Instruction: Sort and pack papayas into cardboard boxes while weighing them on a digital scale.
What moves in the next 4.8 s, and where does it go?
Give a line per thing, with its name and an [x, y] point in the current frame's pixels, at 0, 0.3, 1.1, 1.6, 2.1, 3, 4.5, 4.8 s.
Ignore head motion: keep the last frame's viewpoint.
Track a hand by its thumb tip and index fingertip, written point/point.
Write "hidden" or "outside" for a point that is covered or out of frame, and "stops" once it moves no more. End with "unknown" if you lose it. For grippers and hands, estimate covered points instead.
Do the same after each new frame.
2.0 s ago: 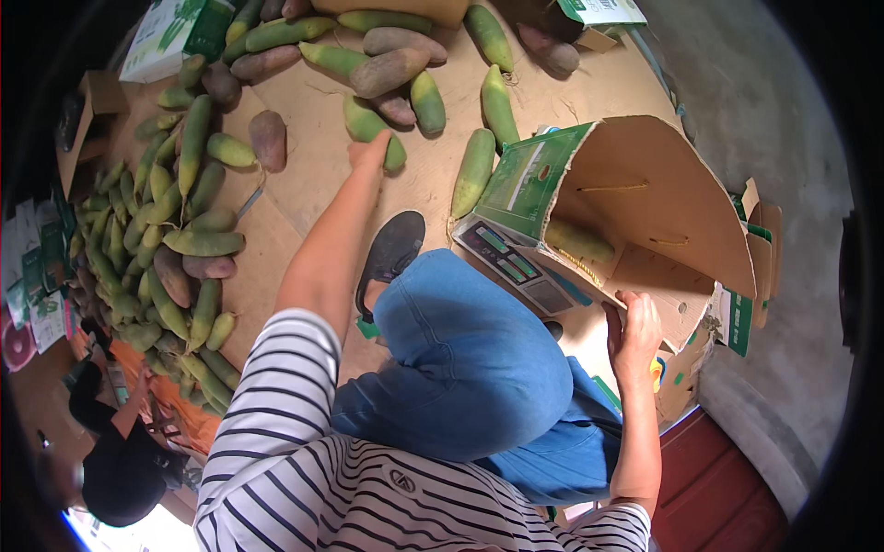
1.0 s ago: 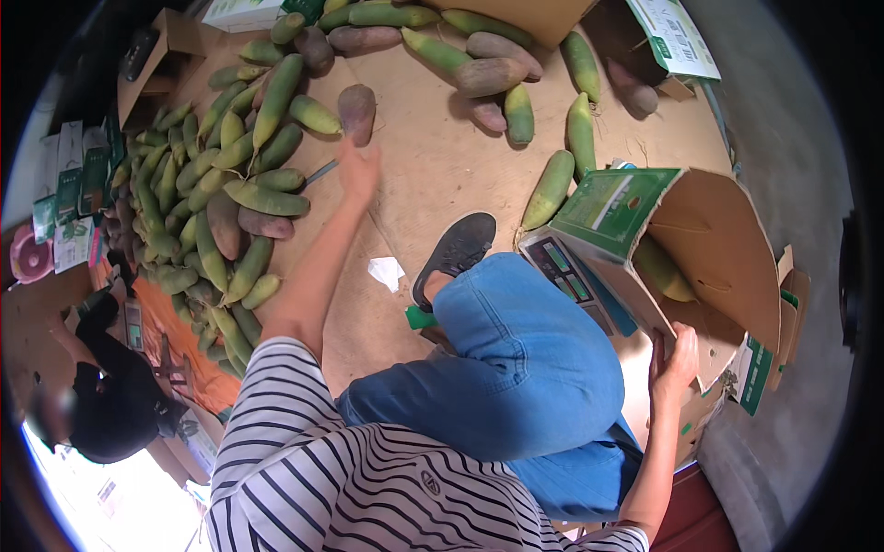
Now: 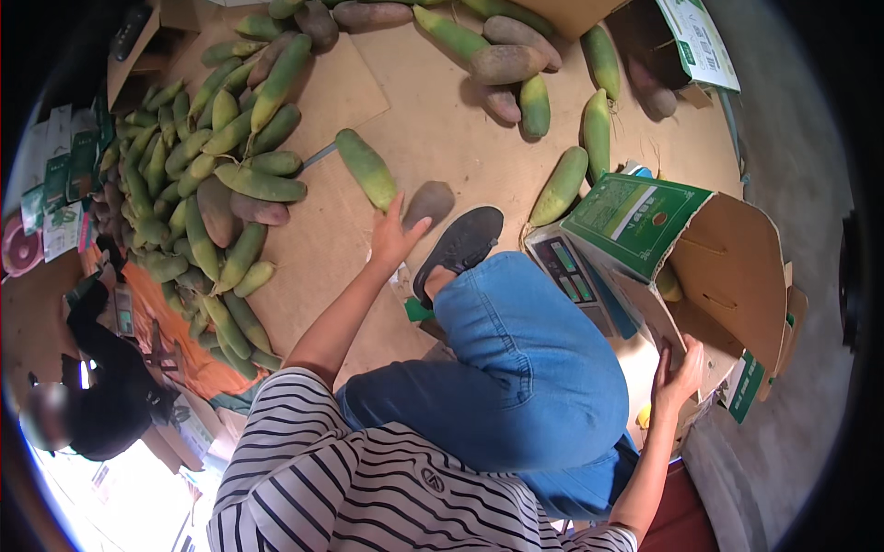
green and white cardboard box: [677, 269] [676, 277] [689, 269] [698, 277] [697, 289] [685, 283] [711, 290] [702, 276]
purple-brown papaya: [428, 207] [440, 223] [440, 223] [441, 194] [711, 337] [640, 253] [640, 253] hidden
green papaya: [366, 168] [371, 165] [681, 290] [681, 290] [681, 290] [681, 290] [681, 290] hidden
green papaya: [559, 186] [559, 186] [559, 186] [559, 186] [559, 186] [549, 182] [684, 202] [696, 300]
left hand: [428, 222]/[394, 193] [394, 173]/[369, 174] [465, 179]/[438, 136] [450, 217]/[420, 172] [705, 348]/[754, 292] [521, 221]/[515, 228] [664, 283]/[690, 230] [689, 318]/[722, 292]
right hand: [672, 348]/[684, 339] [669, 345]/[683, 336] [661, 343]/[677, 334] [658, 345]/[673, 340] [651, 354]/[664, 350] [656, 350]/[670, 347] [655, 342]/[667, 336] [658, 345]/[671, 336]

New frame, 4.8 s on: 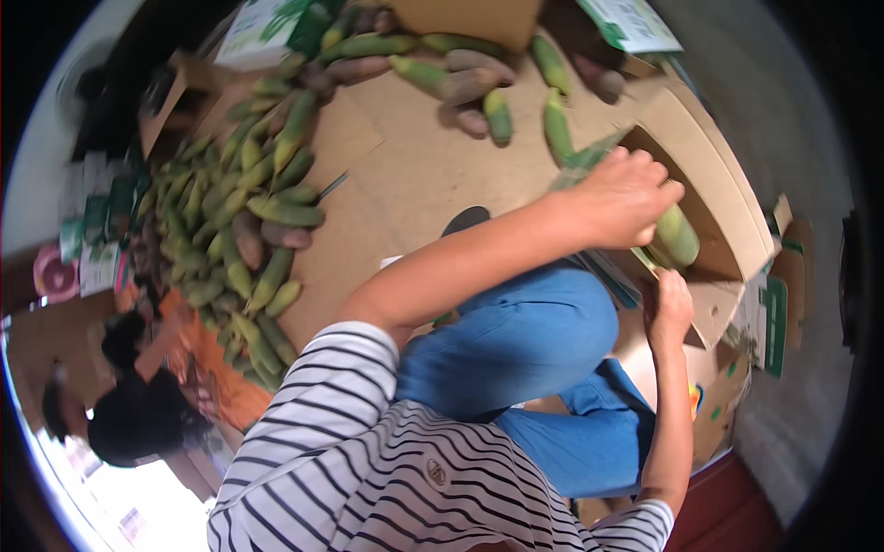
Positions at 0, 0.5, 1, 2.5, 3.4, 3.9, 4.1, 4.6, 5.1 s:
green and white cardboard box: [670, 207] [654, 222] [657, 224] [654, 226] [652, 221] [649, 224] [651, 212] [666, 219] [666, 218]
green papaya: [673, 232] [633, 225] stops
green papaya: [286, 211] [290, 209] [308, 211] [483, 143] stops
purple-brown papaya: [286, 235] [291, 236] [295, 237] [376, 214] [432, 185] stops
purple-brown papaya: [249, 239] [249, 239] [249, 239] [327, 216] [457, 137] stops
green papaya: [296, 195] [296, 195] [296, 195] [296, 195] [339, 155] [386, 114] stops
green papaya: [235, 265] [235, 265] [235, 265] [235, 265] [318, 209] [399, 179] [399, 179] [399, 179] [404, 173]
green papaya: [271, 279] [271, 279] [271, 279] [271, 279] [271, 279] [283, 281] [337, 229] [670, 199] [696, 301]
left hand: [646, 226]/[668, 191] [301, 217]/[283, 212] [294, 205]/[288, 216] [338, 229]/[326, 233] [349, 224]/[335, 225] [302, 289]/[290, 266] [348, 248]/[331, 224] [555, 183]/[539, 102] [399, 209]/[382, 196]
right hand: [650, 287]/[659, 274] [659, 285]/[669, 274] [667, 291]/[677, 280] [673, 293]/[683, 281] [671, 290]/[684, 280] [666, 292]/[675, 278] [661, 291]/[672, 279] [649, 288]/[661, 278] [649, 292]/[660, 280]

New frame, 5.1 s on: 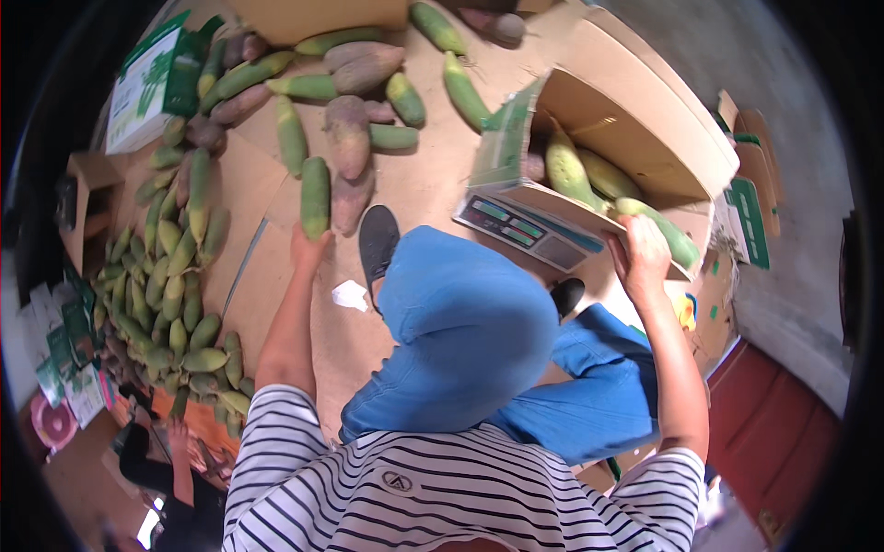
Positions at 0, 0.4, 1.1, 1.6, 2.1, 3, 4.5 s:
green and white cardboard box: [601, 152] [602, 156] [581, 168] stops
green papaya: [315, 197] [319, 196] [596, 153] [602, 168] [602, 168] [602, 168] [633, 183]
green papaya: [660, 232] [660, 232] [637, 213] [656, 213] [719, 228] [347, 123] [645, 193]
left hand: [323, 235]/[302, 228] [327, 241]/[317, 236] [557, 179]/[584, 114] [699, 242]/[743, 186] [684, 200]/[746, 166] [310, 175]/[278, 131] [620, 219]/[630, 183]
right hand: [607, 236]/[616, 221] [598, 235]/[609, 221] [636, 230]/[649, 201] [664, 232]/[663, 196] [708, 243]/[735, 191] [665, 218]/[669, 190] [644, 172]/[662, 157]

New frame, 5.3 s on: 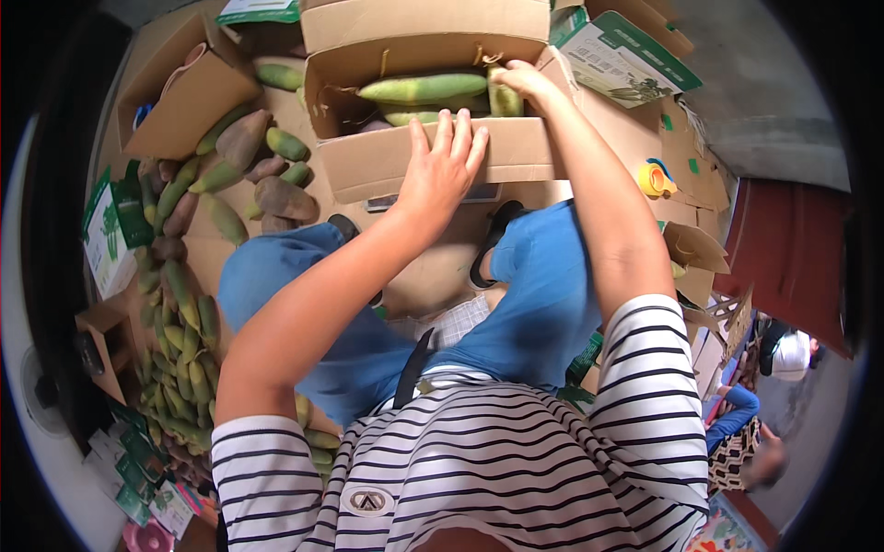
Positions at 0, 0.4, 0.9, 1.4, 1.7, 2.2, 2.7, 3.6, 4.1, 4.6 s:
green and white cardboard box: [435, 103] [412, 97] [422, 91] [423, 84] [439, 81] [415, 83] [424, 76] [569, 80] [657, 176] [638, 172]
left hand: [449, 168]/[475, 124] [429, 170]/[468, 124] [420, 88]/[435, 34] [458, 108]/[462, 63] [476, 112]/[474, 73] [442, 122]/[441, 109] [425, 136]/[420, 132] [616, 130]/[616, 128] [674, 137]/[673, 133] [473, 189]/[478, 163]
right hand: [485, 78]/[496, 70] [420, 96]/[430, 97] [642, 142]/[637, 119] [693, 370]/[698, 367] [648, 436]/[646, 449] [662, 409]/[670, 417] [498, 27]/outside [650, 75]/[643, 67] [708, 146]/[706, 141] [628, 63]/[633, 50]

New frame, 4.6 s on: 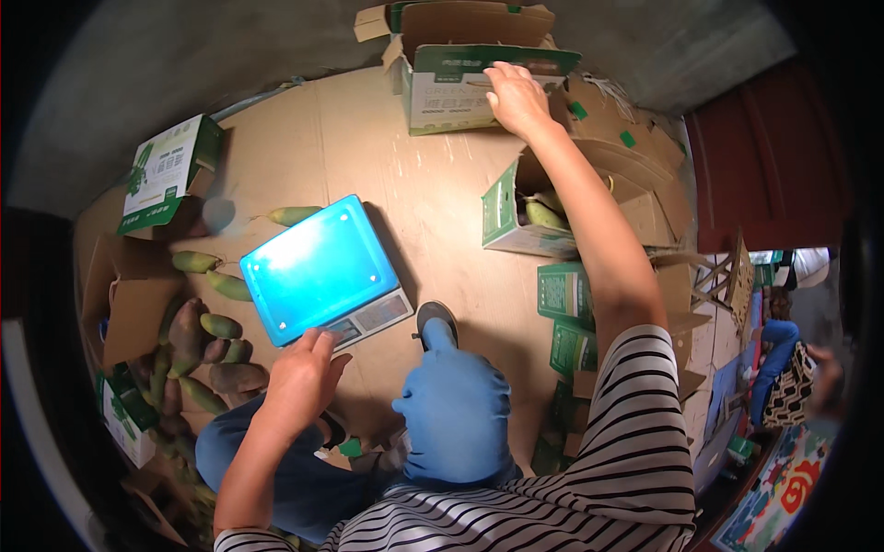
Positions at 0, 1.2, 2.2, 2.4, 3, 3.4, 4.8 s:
green and white cardboard box: [477, 83] [303, 219] [271, 240] [282, 246] [299, 242] stops
small woven stool: hidden [407, 453] [407, 453] [407, 453] [410, 431] [411, 439] [433, 440]
left hand: [343, 366]/[337, 340] [262, 336]/[245, 304] [340, 290]/[323, 266] [335, 295]/[317, 269] [210, 342]/[186, 336] [208, 364]/[191, 366] [227, 348]/[217, 337]
right hand: [492, 93]/[491, 73] [276, 323]/[273, 291] [326, 265]/[308, 255] [359, 282]/[346, 256] [418, 462]/[423, 449] [424, 464]/[426, 459] [389, 471]/[417, 472]

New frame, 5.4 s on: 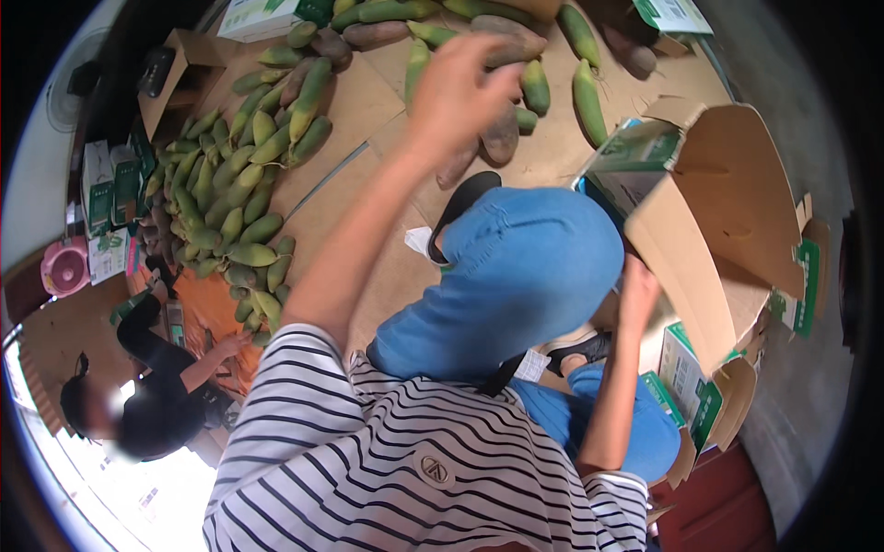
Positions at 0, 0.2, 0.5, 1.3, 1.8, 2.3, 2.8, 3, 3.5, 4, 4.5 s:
green papaya: hidden hidden [239, 180] [409, 190] [393, 188] stops
green papaya: hidden hidden [284, 141] [333, 163] [368, 173] stops
green papaya: [264, 128] [264, 128] [264, 128] [258, 153] [270, 162] [352, 153] [339, 151] stops
green papaya: [309, 141] [309, 141] [309, 141] [309, 141] [309, 141] [343, 111] stops
green papaya: hidden hidden hidden [244, 207] [244, 207] [244, 207] [327, 191] [364, 177] [831, 186] hidden hidden
left hand: [509, 79]/[493, 49] [313, 136]/[300, 116] [284, 170]/[268, 157] [301, 178]/[280, 178] [290, 164]/[272, 175] [302, 192]/[293, 174] [325, 217]/[321, 192] [369, 208]/[359, 178] [713, 168]/[717, 77] [623, 141]/[626, 116] [362, 149]/[360, 144]
right hand: [625, 251]/[612, 245] [597, 257]/[594, 223] [539, 245]/[547, 212] [530, 247]/[542, 216] [519, 249]/[544, 220] [516, 247]/[535, 216] [500, 240]/[508, 204] [518, 250]/[522, 207] [675, 273]/[718, 241] [675, 265]/[688, 254] [674, 267]/[687, 255]

